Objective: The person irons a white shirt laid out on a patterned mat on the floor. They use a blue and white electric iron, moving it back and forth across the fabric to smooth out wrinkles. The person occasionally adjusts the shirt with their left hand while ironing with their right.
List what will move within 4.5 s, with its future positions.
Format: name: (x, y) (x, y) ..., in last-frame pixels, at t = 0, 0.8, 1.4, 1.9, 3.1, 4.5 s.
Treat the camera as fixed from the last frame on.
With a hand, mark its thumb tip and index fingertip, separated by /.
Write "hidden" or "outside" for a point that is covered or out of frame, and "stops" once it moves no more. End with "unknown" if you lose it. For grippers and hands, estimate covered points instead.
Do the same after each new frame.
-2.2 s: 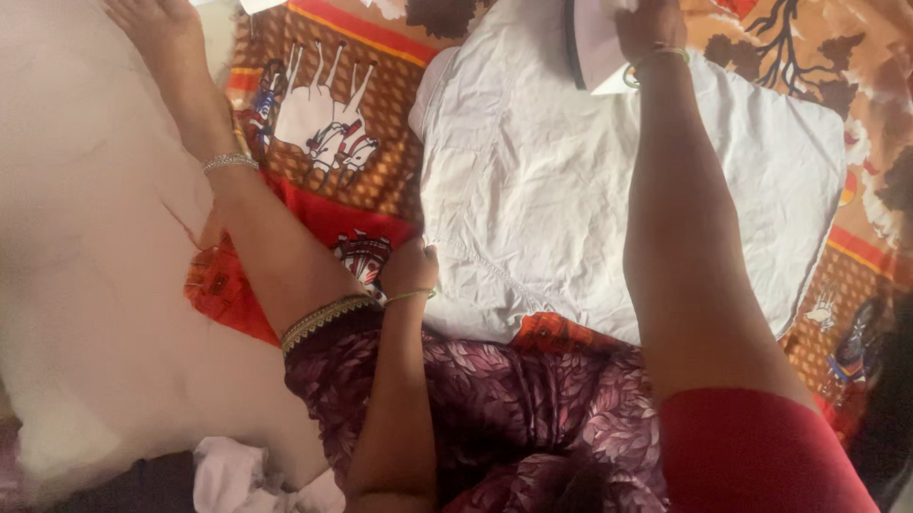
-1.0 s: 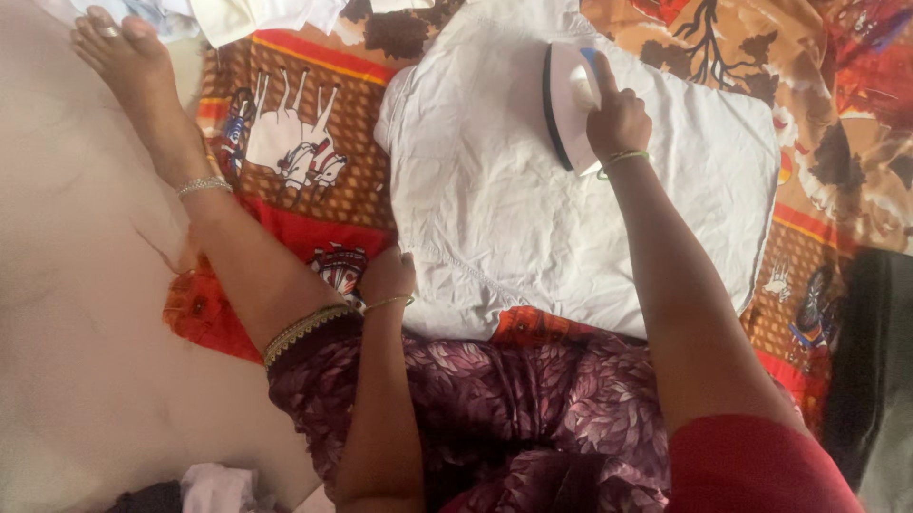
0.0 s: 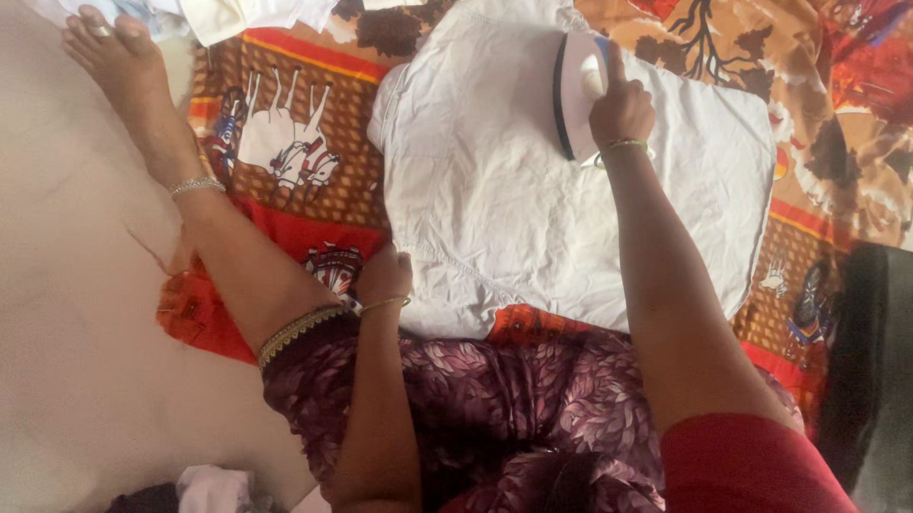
blue and white electric iron: (588, 97) (566, 131) (480, 54) (526, 105) (573, 115) (520, 127)
right hand: (614, 100)/(617, 44) (597, 136)/(589, 77) (509, 51)/(501, 32) (546, 96)/(541, 68) (585, 108)/(605, 84) (538, 120)/(552, 101)

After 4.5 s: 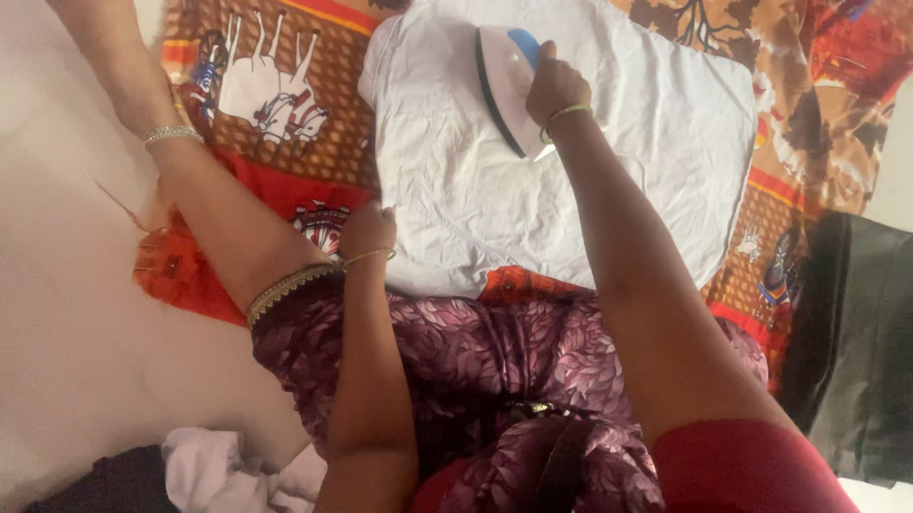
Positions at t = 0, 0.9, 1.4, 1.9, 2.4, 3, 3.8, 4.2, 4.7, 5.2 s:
blue and white electric iron: (514, 86) (483, 193) (423, 172) (417, 203) (463, 243) (431, 180) (430, 216) (455, 124) (417, 67) (409, 61)
left hand: (390, 207)/(381, 216) (385, 209)/(375, 211) (381, 212)/(374, 214) (378, 211)/(364, 218) (383, 205)/(365, 213) (387, 212)/(368, 213) (376, 221)/(371, 220) (377, 214)/(368, 214) (379, 208)/(373, 211) (389, 207)/(375, 211)
right hand: (532, 78)/(548, 59) (510, 188)/(506, 171) (450, 170)/(445, 148) (447, 190)/(435, 181) (492, 224)/(482, 216) (435, 180)/(456, 153) (431, 215)/(442, 194) (453, 117)/(480, 86) (417, 82)/(435, 30) (398, 79)/(432, 10)

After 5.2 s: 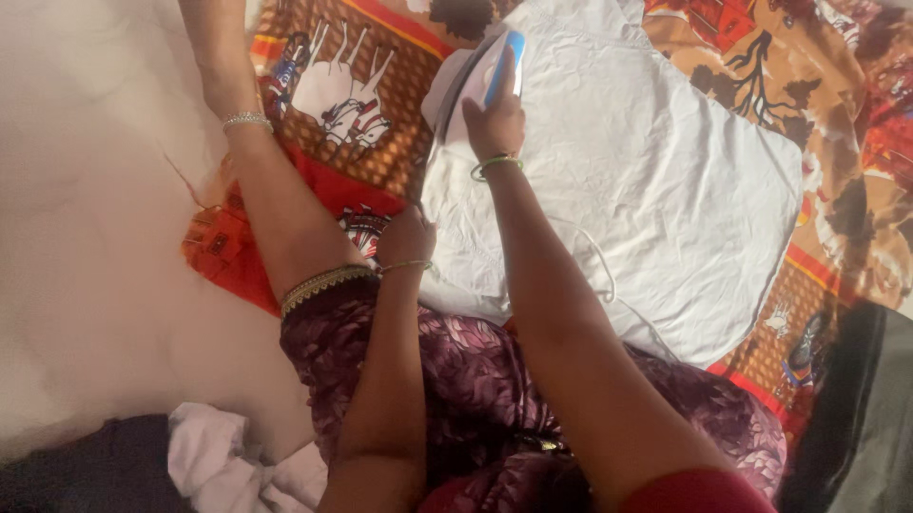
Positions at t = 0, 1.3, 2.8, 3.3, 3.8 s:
blue and white electric iron: (484, 88) (505, 167) (589, 167) (601, 196) (645, 201)
left hand: (433, 222)/(417, 223) (425, 229)/(417, 227) (420, 232)/(411, 232) stops
right hand: (469, 103)/(516, 45) (510, 193)/(525, 131) (596, 183)/(630, 139) (605, 221)/(635, 167) (656, 225)/(687, 173)

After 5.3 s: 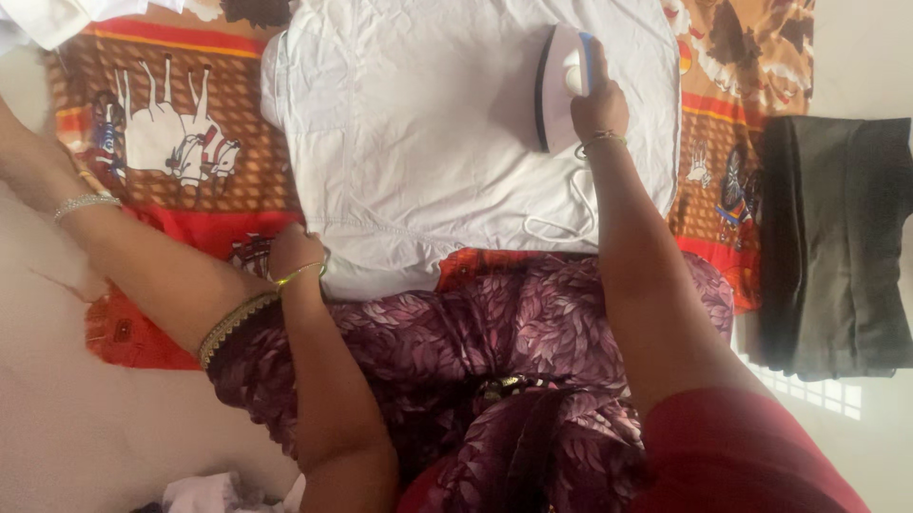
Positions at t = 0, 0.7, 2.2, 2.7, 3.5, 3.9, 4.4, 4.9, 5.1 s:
blue and white electric iron: (568, 88) (631, 168) (615, 84) (638, 48) (675, 79) (678, 72) (708, 142) (646, 83) (643, 63)
left hand: (315, 233)/(303, 235) (310, 230)/(300, 233) (337, 251)/(320, 255) (339, 250)/(324, 256) (335, 249)/(319, 255) (336, 251)/(319, 260) (330, 249)/(314, 255) (333, 253)/(314, 263) (330, 252)/(310, 265)
right hand: (588, 98)/(596, 38) (664, 178)/(668, 127) (623, 69)/(659, 45) (651, 39)/outside (691, 69)/(726, 39) (690, 65)/(726, 32) (720, 133)/(766, 103) (655, 72)/(688, 28) (653, 53)/(682, 11)

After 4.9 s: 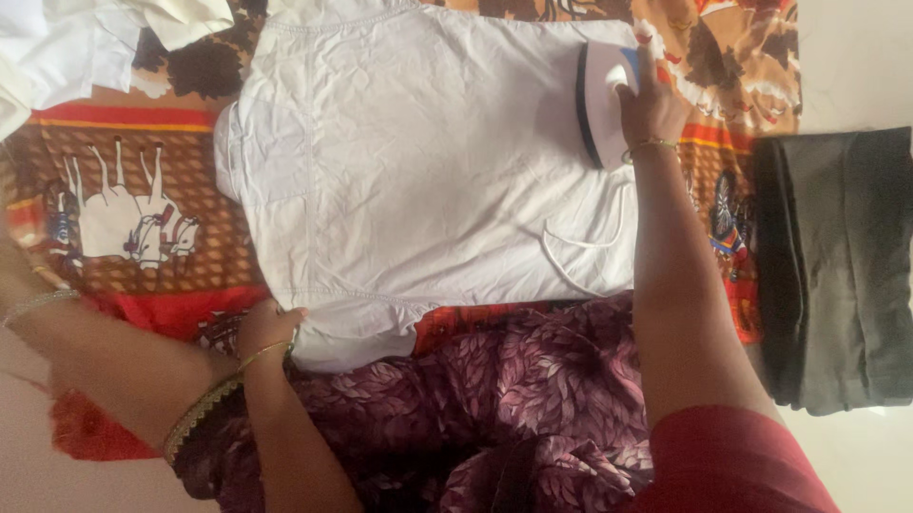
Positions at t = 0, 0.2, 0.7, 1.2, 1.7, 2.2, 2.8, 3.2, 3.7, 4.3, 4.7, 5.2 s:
blue and white electric iron: (611, 103) (606, 83) (648, 145) (683, 240) (720, 244) (617, 201) (537, 246) (514, 271) (529, 278) (434, 283) (449, 281) (467, 260)
white shirt: (435, 168) (431, 164) (437, 168) (434, 171) (451, 216) (451, 216) (451, 216) (451, 216) (451, 216) (444, 216) (434, 183) (424, 216)
left hand: (307, 312)/(289, 323) (304, 310)/(286, 325) (302, 310)/(283, 319) (267, 305)/(242, 298) (490, 384)/(479, 377) (487, 434)/(491, 414) (429, 360)/(406, 332) (415, 357)/(394, 343) (398, 351)/(389, 344) (339, 335)/(304, 332) (319, 323)/(295, 320) (312, 338)/(303, 323)
right hand: (618, 91)/(646, 44) (615, 71)/(638, 27) (657, 139)/(683, 93) (693, 251)/(723, 208) (721, 260)/(757, 264) (627, 210)/(655, 190) (558, 247)/(561, 221) (536, 270)/(531, 243) (551, 268)/(545, 253) (457, 273)/(452, 255) (475, 263)/(466, 254) (495, 261)/(492, 237)

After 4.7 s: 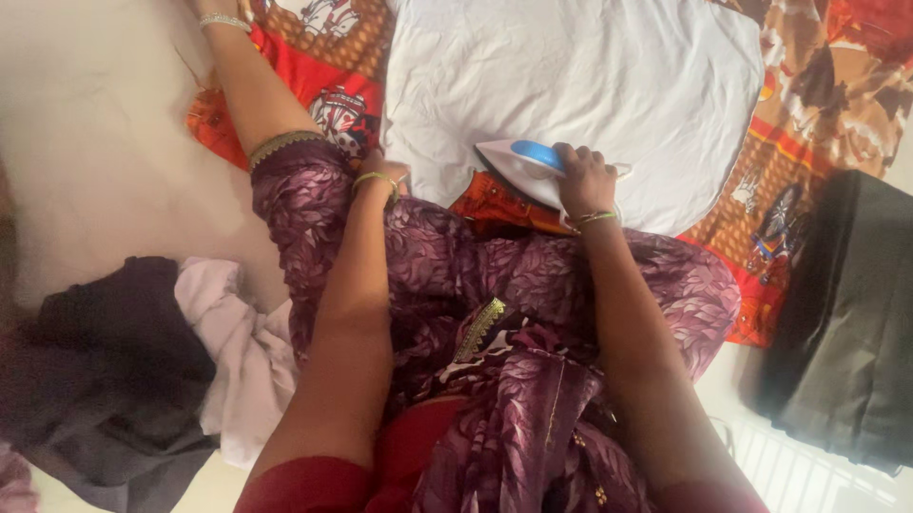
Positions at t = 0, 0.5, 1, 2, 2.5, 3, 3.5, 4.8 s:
blue and white electric iron: (532, 171) (555, 163) (552, 164) (413, 105) (477, 134) (633, 143) (648, 132) (640, 127)
white shirt: (564, 83) (556, 79) (559, 81) (547, 77) (555, 76) (564, 71) (589, 73) (584, 80)
left hand: (402, 170)/(383, 162) (404, 158)/(401, 149) (418, 173)/(402, 176) (390, 169)/(389, 167) (393, 152)/(384, 160) (424, 167)/(400, 172) (437, 124)/(435, 125) (493, 200)/(483, 198)
right hand: (561, 166)/(559, 153) (576, 175)/(586, 150) (570, 170)/(582, 150) (438, 111)/(440, 82) (502, 132)/(509, 115) (638, 169)/(669, 152) (649, 160)/(677, 148) (642, 152)/(668, 143)

